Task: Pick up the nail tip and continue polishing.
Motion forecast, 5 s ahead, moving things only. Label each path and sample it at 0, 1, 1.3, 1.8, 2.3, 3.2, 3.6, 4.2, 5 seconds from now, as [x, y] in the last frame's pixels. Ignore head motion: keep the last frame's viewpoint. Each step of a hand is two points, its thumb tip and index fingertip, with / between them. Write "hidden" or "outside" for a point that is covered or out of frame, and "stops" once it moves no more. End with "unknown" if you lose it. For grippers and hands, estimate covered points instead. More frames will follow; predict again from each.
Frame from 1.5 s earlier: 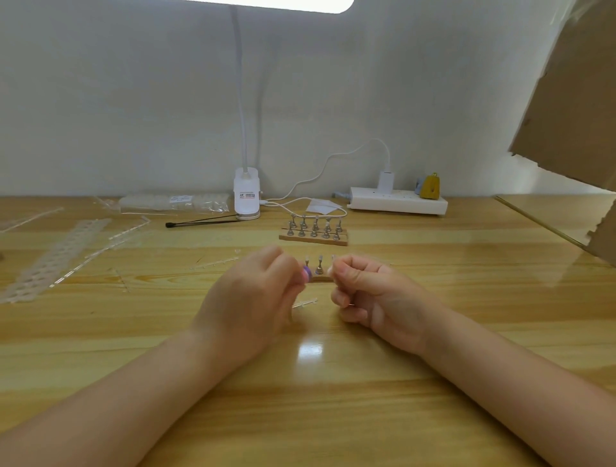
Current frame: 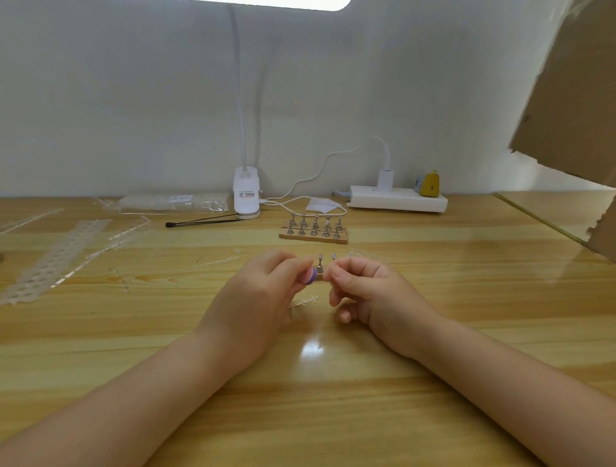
pink and purple nail buffer: [308, 275] [308, 265] [312, 267] [338, 282] [313, 263] [311, 272] [320, 274] [305, 261] [355, 302]
left hand: [308, 276]/[310, 260] [303, 269]/[310, 248] [306, 267]/[308, 259] [328, 277]/[323, 272] [309, 267]/[309, 256] [309, 275]/[308, 261] [309, 269]/[303, 275] [297, 259]/[298, 259] [335, 287]/[343, 282]
right hand: [324, 275]/[320, 281] [330, 268]/[322, 279] [330, 265]/[327, 277] [328, 270]/[330, 277] [333, 273]/[329, 277] [332, 266]/[327, 275] [328, 270]/[330, 281] [326, 272]/[331, 283] [322, 279]/[332, 292]

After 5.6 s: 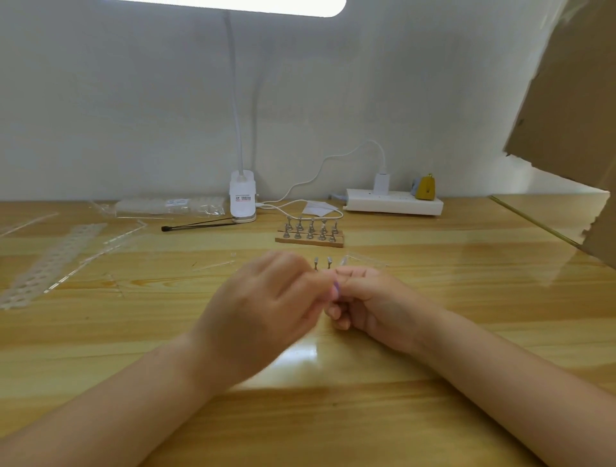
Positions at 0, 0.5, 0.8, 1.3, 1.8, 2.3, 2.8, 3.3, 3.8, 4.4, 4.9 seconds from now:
pink and purple nail buffer: [334, 290] [298, 277] [293, 278] [297, 274] [303, 274] [322, 280] [298, 272] [311, 279] [330, 287] [330, 287] [307, 284]
clear nail tip: hidden [333, 271] [320, 279] [308, 285] [316, 277] [320, 274] [324, 270] [325, 269] hidden hidden [323, 273]
left hand: [315, 280]/[316, 275] [293, 275]/[287, 278] [293, 279]/[290, 276] [299, 280]/[299, 265] [302, 278]/[306, 253] [313, 277]/[323, 263] [295, 276]/[306, 256] [310, 279]/[322, 258] [314, 280]/[323, 266] [309, 278]/[316, 270] [307, 280]/[314, 268]
right hand: [314, 282]/[324, 295] [331, 257]/[332, 281] [315, 283]/[326, 281] [312, 296]/[303, 287] [318, 283]/[312, 285] [322, 280]/[316, 284] [324, 275]/[319, 280] [326, 272]/[323, 280] [326, 275]/[323, 285] [324, 280]/[321, 285] [326, 276]/[326, 277]

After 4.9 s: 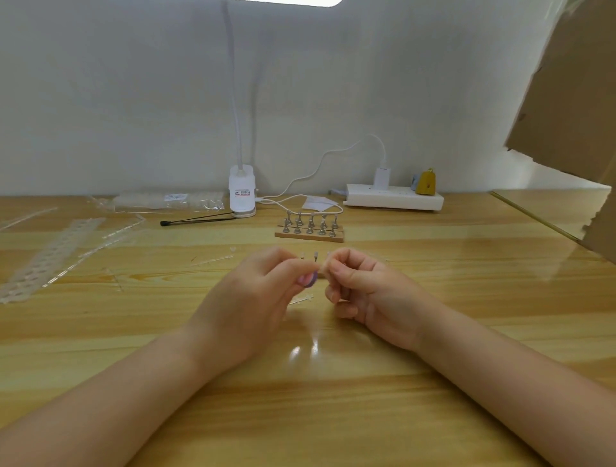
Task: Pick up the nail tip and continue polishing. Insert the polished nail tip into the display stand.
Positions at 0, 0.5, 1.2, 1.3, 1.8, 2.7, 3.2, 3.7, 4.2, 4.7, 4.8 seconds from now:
pink and purple nail buffer: [307, 278] [325, 275] [313, 272] [303, 268] [308, 275] [304, 268] [299, 297] stops
clear nail tip: [323, 268] [325, 266] [327, 265] [324, 264] [328, 264] [325, 264] [318, 272] [270, 255] [276, 260] [280, 261] [281, 261]
left hand: [307, 274]/[314, 262] [316, 275]/[321, 260] [312, 278]/[318, 257] [303, 273]/[308, 254] [308, 275]/[316, 256] [296, 281]/[306, 265] [315, 284]/[322, 266] [276, 258]/[271, 248] [273, 256]/[270, 253] [279, 259]/[276, 254] [281, 259]/[277, 253]
right hand: [327, 271]/[327, 271] [325, 270]/[323, 269] [327, 268]/[325, 271] [326, 267]/[326, 269] [328, 267]/[327, 267] [328, 264]/[324, 268] [319, 269]/[312, 285] [319, 262]/[323, 275] [336, 264]/[336, 272] stops

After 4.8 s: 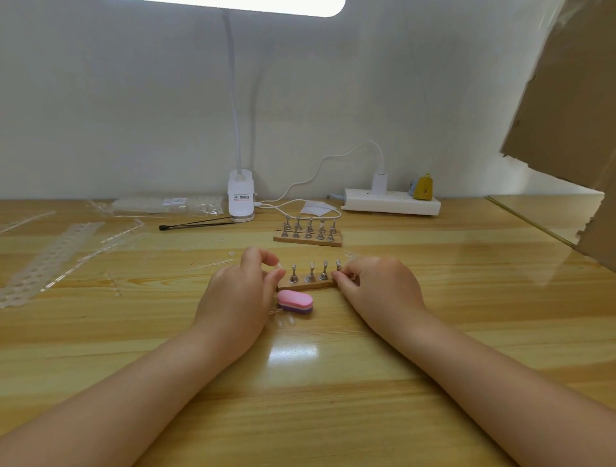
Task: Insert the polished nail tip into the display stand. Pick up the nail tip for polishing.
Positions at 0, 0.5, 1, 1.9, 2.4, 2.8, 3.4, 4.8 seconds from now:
metal nail tip holder peg: [339, 267] [340, 263] [314, 279] [311, 280] [311, 281] [312, 281] [325, 269] [336, 266]
clear nail tip: [279, 266] [276, 264] [309, 273] [307, 276] [310, 278] [316, 272] [324, 263] [336, 263]
left hand: [279, 264]/[275, 258] [274, 264]/[269, 257] [310, 278]/[305, 267] [308, 282]/[306, 276] [312, 289]/[316, 271] [313, 283]/[314, 287] [305, 271]/[310, 283] [292, 282]/[272, 279]
right hand: [333, 264]/[336, 275] [336, 265]/[336, 271] [316, 286]/[313, 285] [315, 289]/[312, 284] [316, 286]/[314, 285] [316, 286]/[314, 283] [326, 277]/[326, 275] [315, 296]/[327, 304]

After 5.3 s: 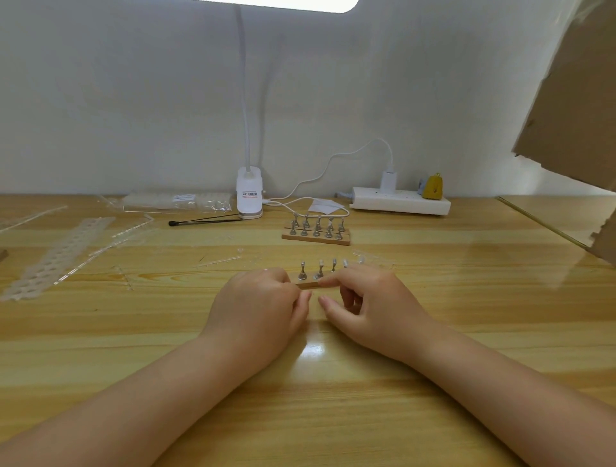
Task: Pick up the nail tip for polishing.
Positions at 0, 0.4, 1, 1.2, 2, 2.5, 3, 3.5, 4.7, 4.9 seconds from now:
pink and purple nail buffer: [309, 300] [309, 300] [309, 300] [309, 300] [309, 300] [286, 286] [266, 274] [331, 273] [342, 277] [313, 266]
clear nail tip: hidden [315, 278] [320, 278] [319, 277] [302, 267] [308, 283] [318, 276] hidden hidden [332, 273]
short clear plastic sprue: [306, 296] [304, 292] [304, 283] [304, 287] [307, 300] [310, 312] stops
left hand: [307, 291]/[292, 310] [303, 267]/[309, 288] [321, 301]/[310, 268] [317, 298]/[310, 283] [304, 270]/[300, 267] [321, 287]/[310, 276] [290, 257]/[270, 245] [326, 272]/[323, 257] [345, 279]/[344, 263] [328, 275]/[319, 260]
right hand: [321, 297]/[316, 287] [317, 290]/[315, 283] [323, 274]/[325, 295] [322, 275]/[325, 298] [309, 304]/[302, 297] [307, 289]/[298, 292] [321, 274]/[323, 280] [325, 273]/[324, 280] [328, 272]/[323, 274] [334, 270]/[331, 276]

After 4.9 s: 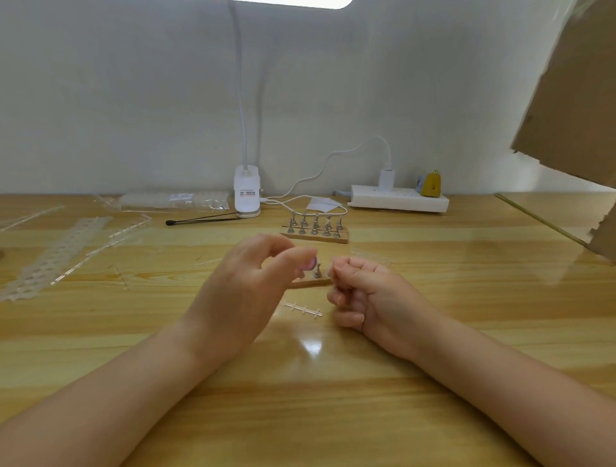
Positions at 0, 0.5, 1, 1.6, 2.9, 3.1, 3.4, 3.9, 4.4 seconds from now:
pink and purple nail buffer: [310, 264] [327, 271] [297, 254] hidden hidden [331, 269] [337, 272] [304, 263] [317, 271]
left hand: [324, 273]/[317, 258] [311, 281]/[336, 270] [289, 269]/[311, 252] [291, 271]/[310, 256] [312, 267]/[314, 250] [332, 288]/[339, 265] [329, 272]/[330, 253] [301, 265]/[312, 246] [303, 272]/[320, 258]

